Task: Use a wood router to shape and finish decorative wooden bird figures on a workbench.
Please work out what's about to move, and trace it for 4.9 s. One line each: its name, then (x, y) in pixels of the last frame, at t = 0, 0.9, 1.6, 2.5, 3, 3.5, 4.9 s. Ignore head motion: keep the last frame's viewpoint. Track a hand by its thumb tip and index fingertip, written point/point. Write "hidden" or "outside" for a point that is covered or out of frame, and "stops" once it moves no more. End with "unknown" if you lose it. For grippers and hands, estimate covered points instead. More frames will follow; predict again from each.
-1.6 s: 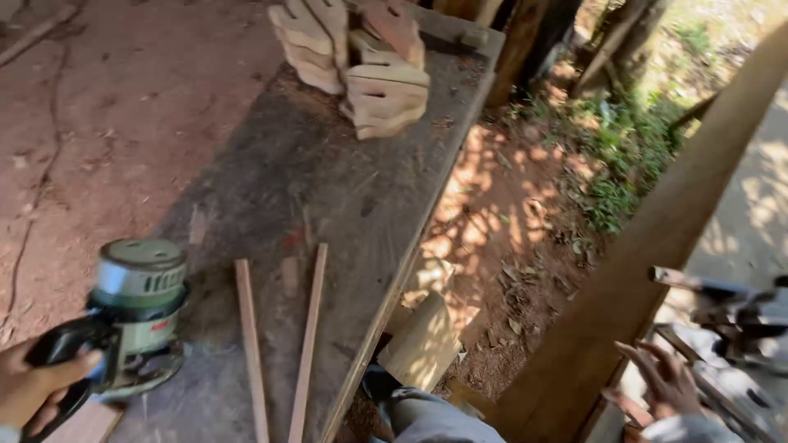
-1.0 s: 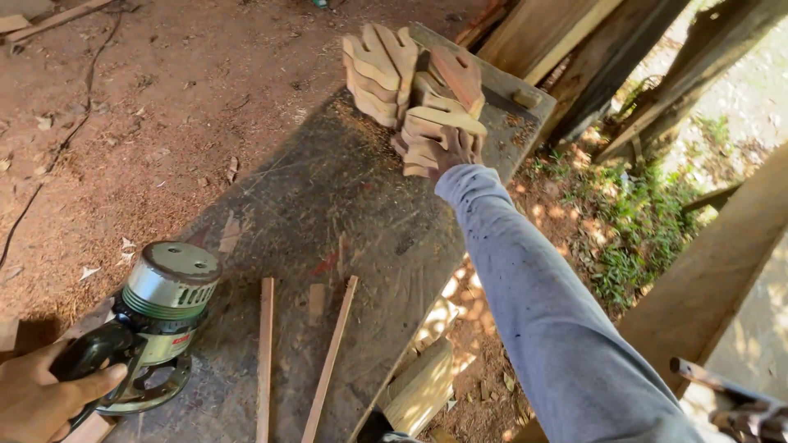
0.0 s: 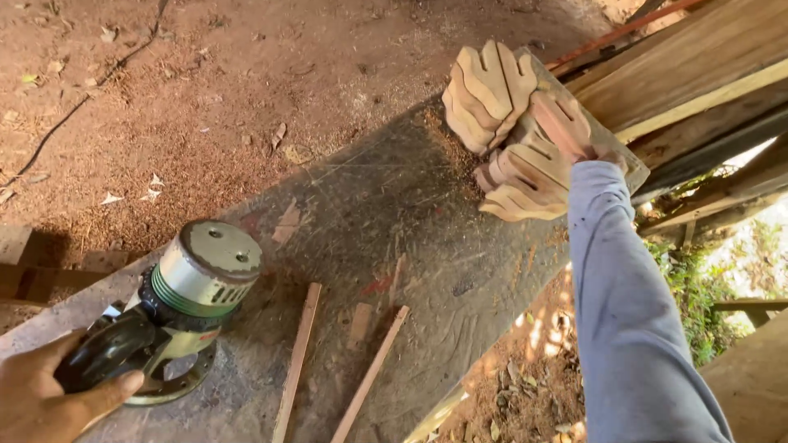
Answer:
green and silver wood router: (187, 308) (173, 285) (154, 327) (294, 304) (298, 298) (307, 296) (315, 279)
reddish wooden bird figure: (560, 124) (329, 367) (311, 400) (328, 379) (336, 369) stops
left hand: (132, 389)/(119, 348) (161, 357)/(133, 346) (173, 417)/(144, 396) (292, 396)/(283, 386) (293, 395)/(285, 380) (293, 392)/(288, 375) (282, 369)/(283, 353)
right hand: (576, 112)/(559, 105) (365, 323)/(339, 307) (200, 258)/(163, 237) (356, 335)/(360, 301) (356, 326)/(364, 309) (363, 328)/(370, 316) (371, 326)/(379, 320)

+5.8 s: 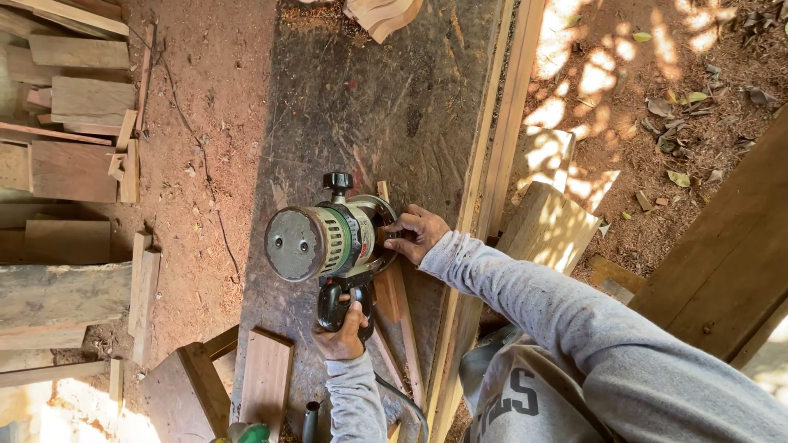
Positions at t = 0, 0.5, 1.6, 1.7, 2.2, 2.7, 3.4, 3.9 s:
green and silver wood router: (327, 244) (326, 257) (319, 284) (318, 285) (318, 293) (317, 296) (299, 295) (261, 323)
reddish wooden bird figure: (387, 285) (386, 281) (379, 255) (376, 229) (374, 225) (374, 226) (381, 263) (375, 263)
left hand: (354, 304)/(346, 299) (354, 315)/(345, 310) (361, 337)/(353, 330) (362, 340)/(353, 332) (363, 345)/(353, 339) (367, 343)/(357, 338) (331, 358)/(318, 352) (265, 360)/(265, 375)
right hand: (385, 245)/(388, 231) (386, 253)/(385, 241) (382, 261)/(373, 251) (382, 263)/(375, 253) (382, 268)/(375, 256) (379, 269)/(371, 258) (395, 277)/(366, 239) (391, 262)/(365, 225)

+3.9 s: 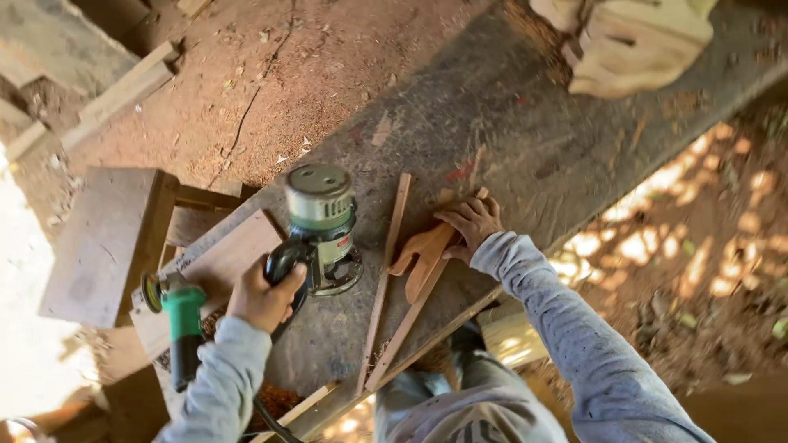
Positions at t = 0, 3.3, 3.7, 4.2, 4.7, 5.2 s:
green and silver wood router: (320, 234) (300, 206) (314, 236) (352, 241) (333, 246) (310, 248)
reddish wooden bird figure: (425, 252) (377, 250) (394, 268) (403, 284) (369, 285) (360, 284)
left hand: (304, 268)/(292, 281) (326, 242)/(325, 221) (332, 288)/(325, 280) (368, 295)/(357, 300) (347, 307)/(339, 301) (328, 314)/(323, 306)
right hand: (441, 260)/(438, 214) (387, 207)/(374, 249) (398, 257)/(408, 221) (410, 262)/(418, 231) (370, 261)/(369, 241) (364, 254)/(358, 244)

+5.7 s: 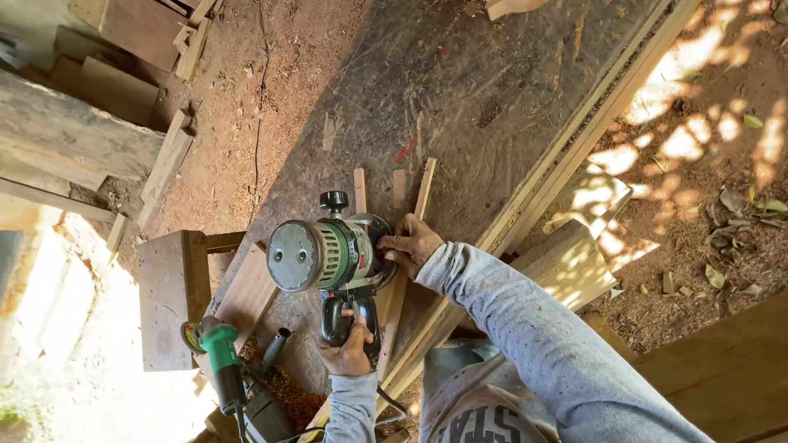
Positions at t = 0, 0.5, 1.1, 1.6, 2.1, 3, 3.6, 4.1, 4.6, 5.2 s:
green and silver wood router: (326, 257) (329, 251) (327, 252) (327, 260) (324, 270) (321, 292) (323, 303) (325, 312) (326, 317) (325, 325)
reddish wooden bird figure: (388, 293) (389, 292) (392, 293) (392, 300) (390, 299) (379, 247) stops
left hand: (359, 322)/(352, 314) (357, 319)/(350, 310) (356, 322)/(348, 309) (359, 328)/(349, 319) (360, 334)/(350, 326) (364, 353)/(354, 343) (368, 362)/(358, 353) (375, 369)/(362, 360) (384, 371)/(371, 362) (389, 372)/(374, 365)
right hand: (390, 253)/(381, 245) (392, 251)/(382, 244) (393, 252)/(384, 243) (392, 260)/(385, 252) (391, 264)/(382, 257) (387, 276)/(377, 268) (385, 274)/(377, 268) (385, 288)/(375, 269) stops

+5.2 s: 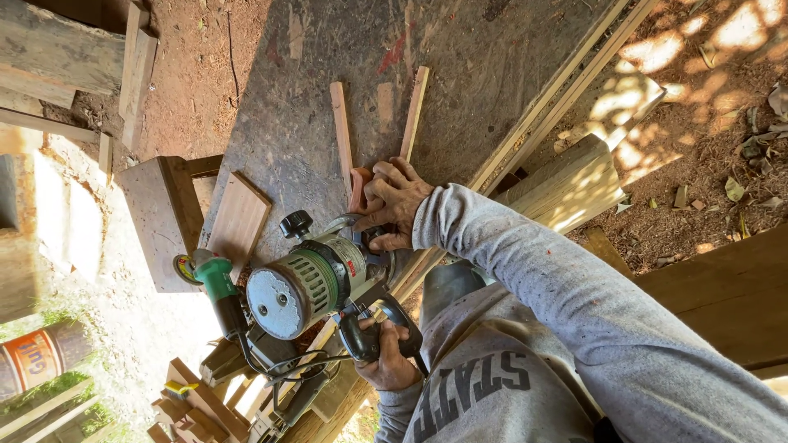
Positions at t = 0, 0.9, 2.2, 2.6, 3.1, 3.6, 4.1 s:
green and silver wood router: (314, 285) (318, 293) (259, 208) (276, 176) (302, 178) (304, 169) (301, 183)
reddish wooden bird figure: (361, 192) (361, 192) (370, 226) (401, 222) (390, 223) (379, 228) (406, 168)
left hand: (386, 327)/(370, 322) (392, 331)/(375, 326) (270, 266)/(260, 271) (267, 206)/(259, 204) (291, 191)/(278, 183) (288, 184)/(272, 173) (291, 203)/(275, 185)
right hand: (375, 243)/(361, 226) (381, 246)/(364, 229) (394, 242)/(354, 213) (429, 210)/(374, 203) (392, 237)/(377, 188) (378, 238)/(366, 196) (378, 151)/(383, 114)

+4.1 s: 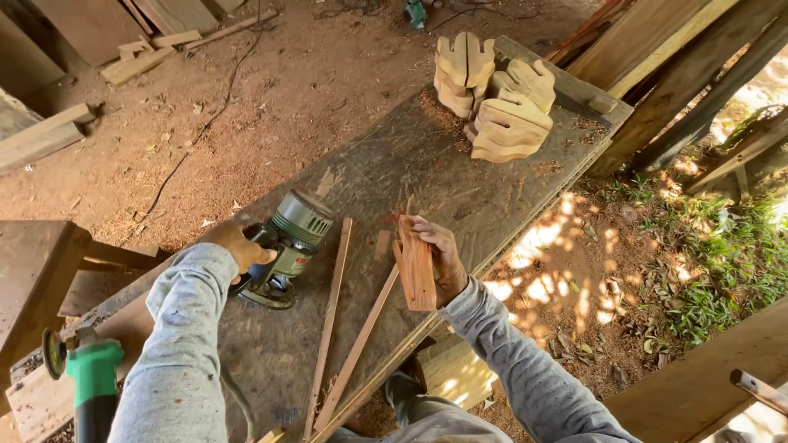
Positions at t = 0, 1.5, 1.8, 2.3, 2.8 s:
reddish wooden bird figure: (416, 265) (421, 297) (411, 288) (431, 289) (428, 305)
left hand: (273, 256)/(249, 237) (270, 261)/(250, 248) (270, 263)/(246, 254) (277, 264)/(252, 256) (284, 267)/(260, 259)
right hand: (400, 247)/(421, 226) (419, 311)/(413, 299) (429, 323)/(417, 320) (422, 311)/(439, 269) (422, 333)/(438, 283)

